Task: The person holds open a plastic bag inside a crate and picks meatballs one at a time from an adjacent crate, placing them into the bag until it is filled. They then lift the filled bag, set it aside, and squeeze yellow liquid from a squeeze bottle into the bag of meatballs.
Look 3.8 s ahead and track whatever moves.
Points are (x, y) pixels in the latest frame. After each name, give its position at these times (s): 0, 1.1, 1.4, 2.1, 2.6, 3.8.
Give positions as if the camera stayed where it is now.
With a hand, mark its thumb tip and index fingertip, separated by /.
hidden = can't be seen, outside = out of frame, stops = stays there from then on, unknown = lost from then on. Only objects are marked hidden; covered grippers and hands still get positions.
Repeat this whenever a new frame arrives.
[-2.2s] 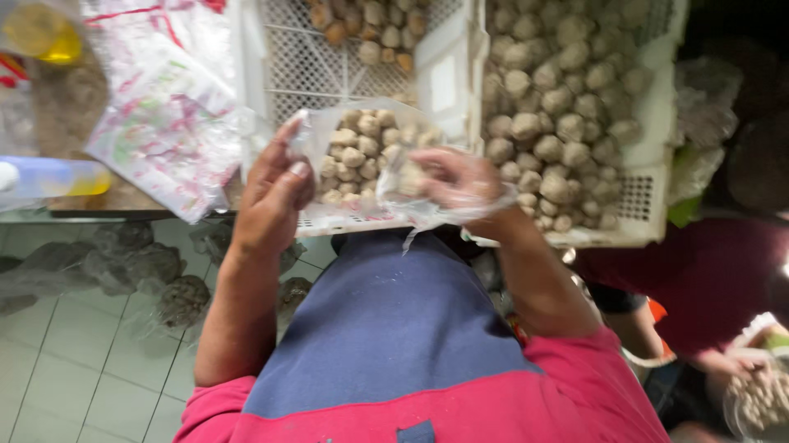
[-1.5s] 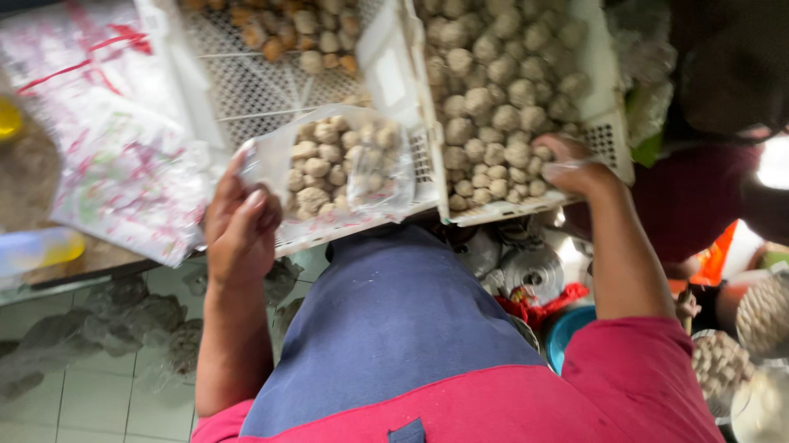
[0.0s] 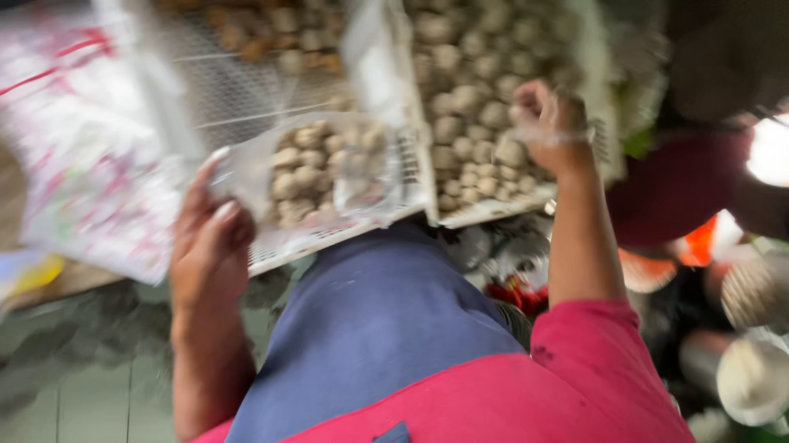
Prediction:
left hand: (230, 217)/(222, 159) (234, 214)/(225, 160) (240, 207)/(230, 152) (249, 197)/(238, 144) (262, 188)/(255, 131) (265, 187)/(253, 132)
right hand: (505, 111)/(508, 97) (544, 145)/(539, 135) (488, 132)/(495, 110) (479, 183)/(492, 169) (374, 169)/(370, 139) (319, 205)/(310, 147)

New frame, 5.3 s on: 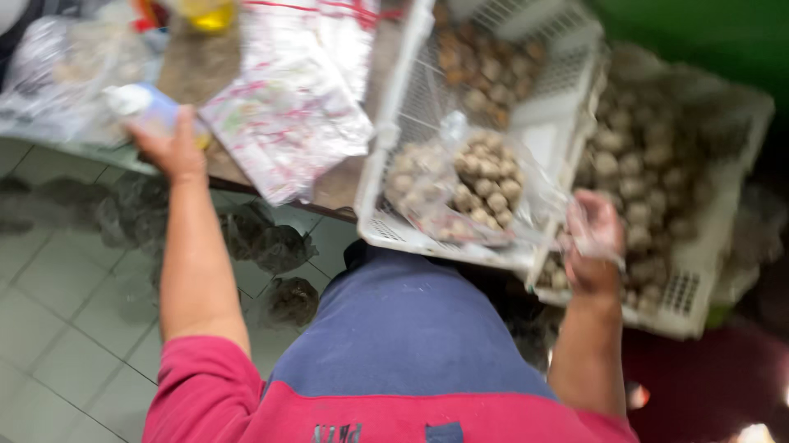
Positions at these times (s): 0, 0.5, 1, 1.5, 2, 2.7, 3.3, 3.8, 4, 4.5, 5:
clear plastic bag of meatballs: (475, 185) (480, 199) (476, 202) (479, 205) (467, 193) (492, 209) (464, 179) (482, 184) (475, 181) (486, 177) (486, 192)
squeeze bottle of yellow liquid: (155, 113) (426, 173) (410, 122) (413, 135) (402, 131) (460, 142) (201, 139) (153, 120) (148, 127) stops
left hand: (188, 67)/(81, 60) (423, 190)/(457, 143) (446, 145)/(460, 121) (459, 159)/(463, 134) (446, 140)/(450, 117) (488, 158)/(500, 138) (248, 124)/(170, 93) (162, 67)/(57, 78) (168, 114)/(75, 126) (451, 170)/(446, 129) (451, 213)/(447, 142)
right hand: (570, 208)/(579, 196) (579, 218)/(589, 207) (568, 228)/(576, 214) (570, 227)/(580, 211) (468, 206)/(472, 185) (579, 218)/(591, 209) (474, 206)/(477, 189) (616, 185)/(612, 181) (572, 196)/(574, 194) (466, 210)/(457, 193) (435, 187)/(468, 148)

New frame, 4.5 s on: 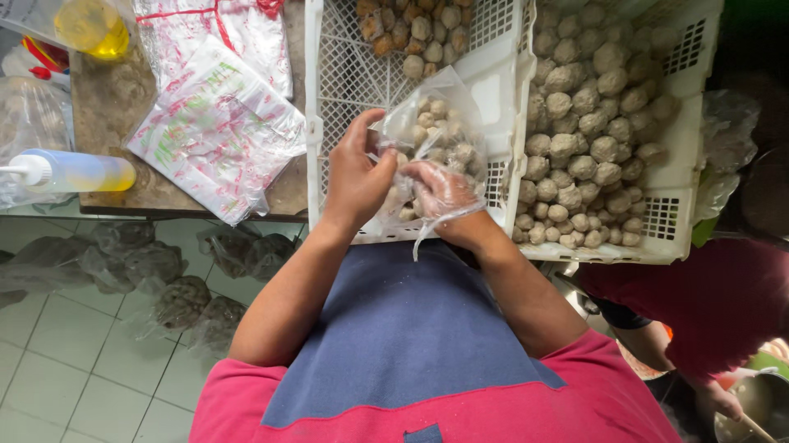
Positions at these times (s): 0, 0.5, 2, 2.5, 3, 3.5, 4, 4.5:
clear plastic bag of meatballs: (429, 145) (430, 161) (425, 164) (436, 170) stops
left hand: (391, 146)/(376, 106) (391, 194)/(369, 121) (382, 195)/(366, 134) (361, 196)/(359, 167) (378, 193)/(353, 137) (376, 208)/(350, 151) (364, 215)/(335, 163) (374, 212)/(355, 158)
right hand: (419, 182)/(407, 167) (385, 166)/(409, 118) (442, 192)/(419, 170) (529, 232)/(534, 219) (575, 205)/(575, 197) (552, 165)/(548, 147) (586, 217)/(585, 207) (545, 171)/(550, 161)

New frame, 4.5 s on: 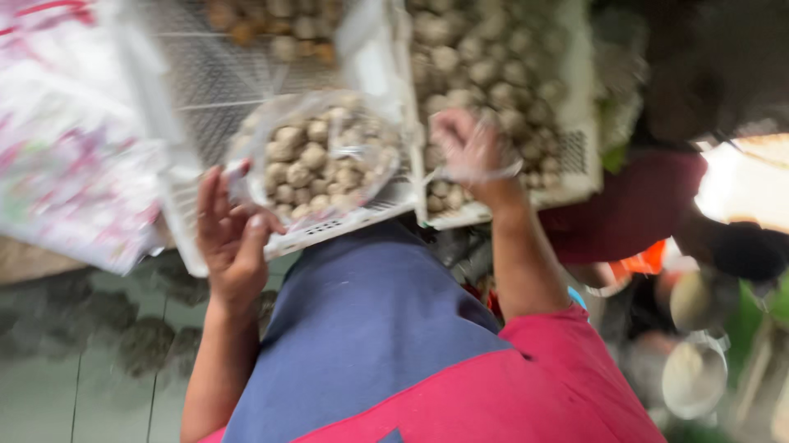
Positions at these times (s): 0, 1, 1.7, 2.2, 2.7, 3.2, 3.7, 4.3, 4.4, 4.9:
left hand: (262, 220)/(215, 169) (271, 224)/(224, 166) (269, 221)/(213, 157) (249, 228)/(198, 177) (257, 232)/(214, 178) (252, 234)/(213, 172) (265, 236)/(230, 175) (254, 247)/(207, 189) (253, 247)/(209, 188) (275, 233)/(234, 171)
right hand: (437, 133)/(441, 120) (350, 185)/(340, 162) (418, 187)/(410, 165) (466, 187)/(484, 163) (466, 159)/(468, 147) (463, 175)/(458, 171) (371, 185)/(358, 142) (546, 161)/(547, 156) (535, 166)/(536, 162) (444, 154)/(437, 139)

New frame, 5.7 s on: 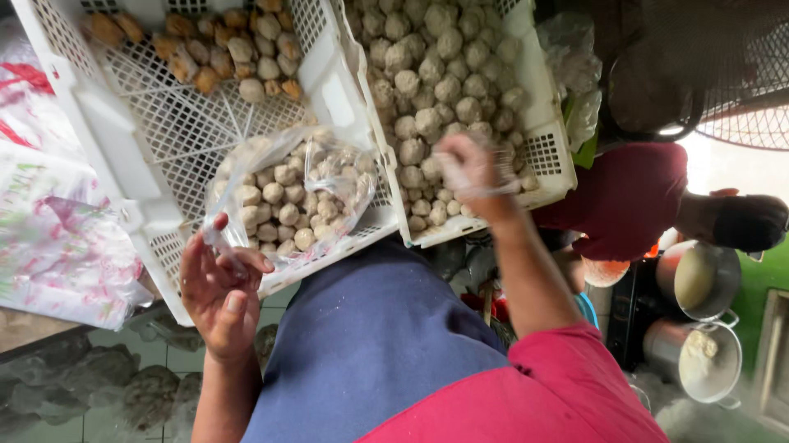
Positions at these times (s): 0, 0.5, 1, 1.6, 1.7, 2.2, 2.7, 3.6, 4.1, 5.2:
clear plastic bag of meatballs: (293, 197) (287, 192) (299, 192) (296, 193) (295, 192) (292, 190) (279, 189) (284, 196) (291, 193) (294, 192)
left hand: (239, 299)/(195, 232) (245, 276)/(196, 210) (214, 289)/(171, 227) (218, 281)/(182, 212) (210, 285)/(173, 215) (222, 276)/(184, 211) (207, 251)/(176, 178) (203, 274)/(185, 196) (208, 288)/(186, 213) (184, 295)/(162, 216)
right hand: (430, 157)/(429, 159) (441, 195)/(434, 177) (459, 193)/(460, 183) (399, 200)/(385, 169) (410, 182)/(403, 161) (457, 207)/(458, 200) (343, 167)/(330, 156) (431, 203)/(427, 185) (430, 178)/(430, 168) (432, 178)/(433, 171)

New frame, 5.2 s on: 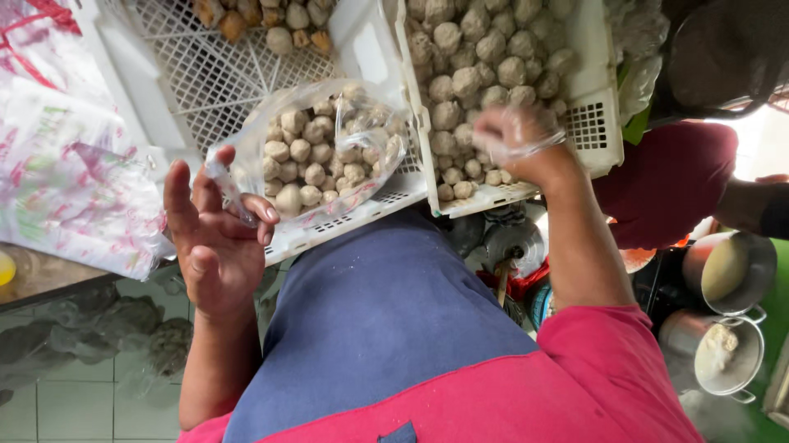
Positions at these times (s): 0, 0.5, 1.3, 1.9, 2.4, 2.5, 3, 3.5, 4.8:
left hand: (204, 252)/(182, 167) (234, 229)/(212, 155) (222, 240)/(203, 164) (245, 244)/(218, 167) (234, 232)/(212, 164) (231, 231)/(208, 160) (240, 244)/(213, 173) (227, 252)/(202, 186) (204, 254)/(214, 180)
right hand: (465, 147)/(466, 139) (421, 178)/(421, 163) (447, 187)/(449, 168) (476, 138)/(482, 126) (460, 150)/(469, 138) (461, 149)/(471, 138) (461, 158)/(470, 143) (535, 132)/(540, 127) (527, 144)/(530, 143)

